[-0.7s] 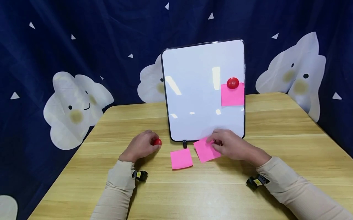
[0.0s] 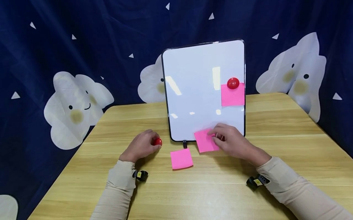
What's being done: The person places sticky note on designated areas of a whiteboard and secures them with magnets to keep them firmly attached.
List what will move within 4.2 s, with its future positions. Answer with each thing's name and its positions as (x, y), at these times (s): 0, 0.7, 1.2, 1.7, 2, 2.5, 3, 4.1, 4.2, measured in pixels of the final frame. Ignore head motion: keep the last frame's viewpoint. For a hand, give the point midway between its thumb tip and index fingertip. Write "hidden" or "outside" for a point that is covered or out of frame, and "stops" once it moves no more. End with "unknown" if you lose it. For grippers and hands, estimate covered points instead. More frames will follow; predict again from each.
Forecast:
pink sticky note: (207, 141) (208, 133) (210, 130) (211, 127) (211, 126) (211, 120) (210, 115) stops
right hand: (210, 138) (213, 131) (215, 127) (216, 124) (217, 123) (217, 117) (217, 112) stops

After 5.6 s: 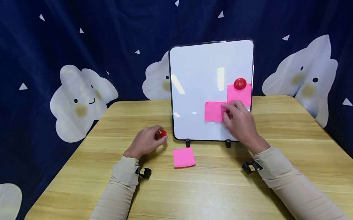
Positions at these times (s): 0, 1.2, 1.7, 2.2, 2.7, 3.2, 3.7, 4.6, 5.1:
round red magnet: (163, 134) (168, 124) (177, 120) (185, 117) (193, 114) (199, 111) (205, 108) (210, 105) (213, 103)
left hand: (164, 137) (169, 126) (177, 122) (186, 119) (194, 115) (199, 112) (205, 110) (212, 105) (215, 104)

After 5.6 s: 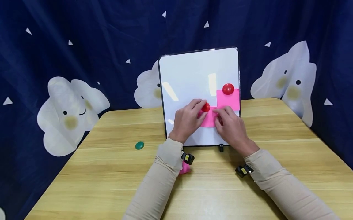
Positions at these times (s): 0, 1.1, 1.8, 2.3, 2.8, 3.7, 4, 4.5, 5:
left hand: (206, 107) (207, 107) (207, 109) (206, 109) (201, 113) (190, 127) (185, 129) (179, 136) (173, 135)
right hand: (214, 115) (215, 115) (214, 115) (214, 115) (212, 116) (202, 128) (196, 136) (188, 151) (184, 159)

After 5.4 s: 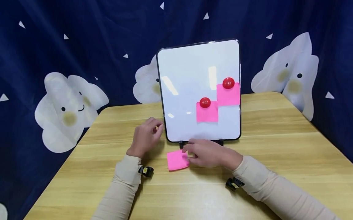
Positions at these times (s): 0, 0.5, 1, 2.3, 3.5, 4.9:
pink sticky note: (178, 160) (177, 160) (176, 160) (177, 160) (182, 160) (192, 161)
left hand: (161, 126) (149, 126) (143, 130) (140, 135) (140, 136) (139, 141)
right hand: (184, 157) (184, 161) (186, 164) (188, 166) (187, 165) (195, 162)

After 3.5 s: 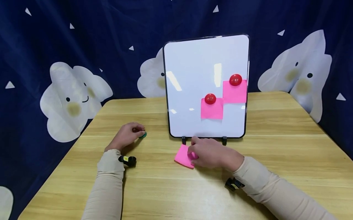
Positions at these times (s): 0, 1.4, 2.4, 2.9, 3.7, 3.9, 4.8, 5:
pink sticky note: (186, 156) (196, 157) (196, 157) (194, 155) stops
right hand: (190, 161) (197, 159) (196, 156) (193, 153) stops

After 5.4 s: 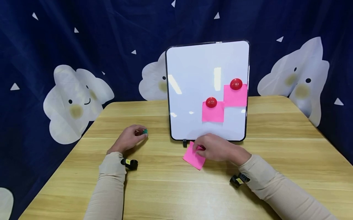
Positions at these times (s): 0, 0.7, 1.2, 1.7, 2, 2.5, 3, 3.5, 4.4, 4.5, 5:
pink sticky note: (195, 155) (194, 152) (194, 149) (193, 145) (194, 143) (190, 139) (186, 133) (182, 125) (182, 111) (181, 110) (181, 108)
right hand: (194, 154) (193, 150) (194, 148) (194, 144) (194, 142) (191, 138) (189, 132) (187, 126) (185, 113) (184, 111) (184, 109)

